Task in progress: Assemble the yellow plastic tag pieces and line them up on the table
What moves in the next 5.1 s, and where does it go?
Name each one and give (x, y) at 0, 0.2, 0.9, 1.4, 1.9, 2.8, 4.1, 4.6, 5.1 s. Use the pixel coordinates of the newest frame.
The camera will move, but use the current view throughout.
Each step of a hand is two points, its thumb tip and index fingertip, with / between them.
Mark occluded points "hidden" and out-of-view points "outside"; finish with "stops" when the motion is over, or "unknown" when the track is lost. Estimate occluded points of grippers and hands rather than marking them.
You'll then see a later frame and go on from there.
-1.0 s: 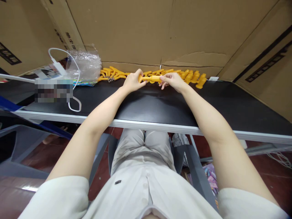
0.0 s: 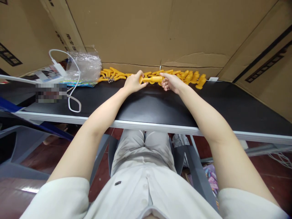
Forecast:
yellow T-shaped piece with sleeve: (152, 79) (152, 79) (154, 78) (158, 61) (150, 74) (154, 76) stops
yellow T-handle with metal screw: hidden hidden hidden hidden hidden hidden (127, 76) (134, 79) (136, 82)
left hand: (145, 84)/(144, 77) (145, 84)/(144, 77) (147, 82)/(144, 72) (136, 76)/(135, 67) (134, 76)/(135, 70) (136, 79)/(136, 73) (127, 79)/(124, 75) (131, 85)/(136, 86) (131, 87)/(136, 80)
right hand: (156, 72)/(161, 79) (157, 73)/(161, 80) (160, 71)/(162, 77) (159, 57)/(162, 59) (151, 77)/(151, 73) (188, 70)/(194, 60) (192, 86)/(195, 82) unknown

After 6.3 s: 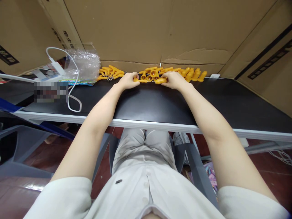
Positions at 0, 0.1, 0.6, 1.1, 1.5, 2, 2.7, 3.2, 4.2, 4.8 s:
yellow T-handle with metal screw: (141, 81) (141, 81) (141, 81) (142, 80) (141, 81) (142, 80) (141, 79) (141, 79) (143, 79) (145, 76)
left hand: (136, 83)/(138, 80) (137, 83)/(138, 80) (138, 82)/(139, 81) (140, 82)/(140, 82) (140, 85)/(141, 82) (140, 84)/(141, 81) (140, 83)/(142, 79) (139, 83)/(141, 79) (142, 84)/(143, 81) (143, 81)/(145, 74)
right hand: (163, 83)/(160, 80) (163, 83)/(160, 80) (159, 84)/(157, 80) (158, 84)/(159, 79) (153, 84)/(155, 76) (153, 70)/(159, 81) (155, 65)/(155, 81) (152, 74)/(159, 81) (153, 81)/(153, 77) (149, 79)/(158, 82)

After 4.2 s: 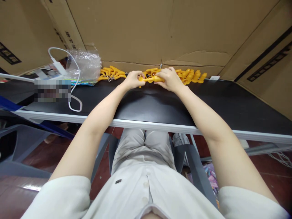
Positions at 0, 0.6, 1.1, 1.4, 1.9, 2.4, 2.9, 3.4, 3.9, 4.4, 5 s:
yellow T-handle with metal screw: (143, 80) (145, 77) (143, 78) (144, 77) (145, 78) (145, 78) (145, 79) (145, 78) (143, 77) (156, 55) (146, 67)
yellow plastic sleeve: (158, 78) (159, 79) (159, 78) (159, 77) (159, 78) (159, 78) (158, 79) (157, 79) (157, 77) (169, 60) (149, 74)
left hand: (143, 84)/(143, 81) (143, 82)/(146, 75) (143, 83)/(144, 78) (145, 82)/(144, 77) (145, 82)/(144, 76) (145, 82)/(145, 76) (145, 82)/(145, 75) (145, 82)/(146, 75) (145, 82)/(144, 74) (136, 72)/(136, 67) (134, 74)/(136, 73)
right hand: (153, 82)/(153, 78) (149, 80)/(158, 82) (155, 81)/(154, 78) (154, 80)/(155, 78) (152, 82)/(156, 80) (150, 82)/(159, 82) (150, 82)/(159, 83) (150, 79)/(158, 81) (159, 74)/(159, 75) (170, 55)/(171, 58) (146, 76)/(142, 72)

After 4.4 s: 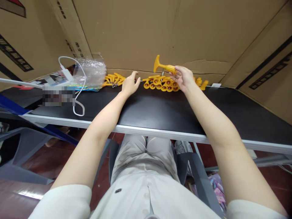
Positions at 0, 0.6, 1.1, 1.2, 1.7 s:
yellow T-handle with metal screw: (158, 64) (148, 74) (146, 79) (146, 79) (150, 79)
yellow plastic sleeve: (171, 69) (151, 81) (152, 83) stops
left hand: (139, 79)/(139, 74) (137, 81)/(138, 80) (138, 82)/(139, 80) (138, 82)/(139, 80) (138, 83)/(140, 84)
right hand: (172, 64)/(172, 66) (148, 82)/(145, 79) (146, 86)/(144, 82) (145, 86)/(144, 82) (187, 83)/(184, 79)

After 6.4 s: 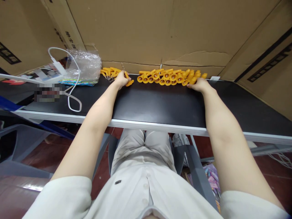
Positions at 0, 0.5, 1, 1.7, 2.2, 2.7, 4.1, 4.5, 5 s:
yellow T-handle with metal screw: (128, 80) (131, 77) (135, 81) (140, 80) (142, 80) stops
yellow plastic sleeve: (194, 80) (196, 76) (184, 71) (169, 80) (167, 79) (163, 80) (159, 79) stops
left hand: (129, 81)/(130, 75) (132, 82)/(132, 77) (134, 82)/(133, 82) (141, 83)/(140, 80) (144, 83)/(142, 81) (146, 83)/(145, 81) (143, 82)/(144, 79) stops
right hand: (187, 87)/(190, 84) (192, 82)/(197, 76) (183, 76)/(182, 69) (166, 85)/(166, 81) (164, 85)/(165, 80) (159, 86)/(160, 80) (156, 82)/(160, 80) (158, 71)/(160, 81) (159, 70)/(160, 78)

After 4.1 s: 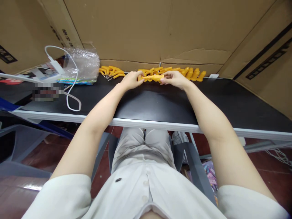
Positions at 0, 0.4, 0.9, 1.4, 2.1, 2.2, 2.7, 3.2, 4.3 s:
right hand: (155, 80)/(159, 78) (157, 69)/(159, 79) (158, 68)/(159, 76) (158, 69)/(160, 76) (157, 70)/(159, 78) (158, 66)/(158, 78) (155, 80)/(159, 76) (155, 71)/(159, 80) (159, 70)/(159, 80)

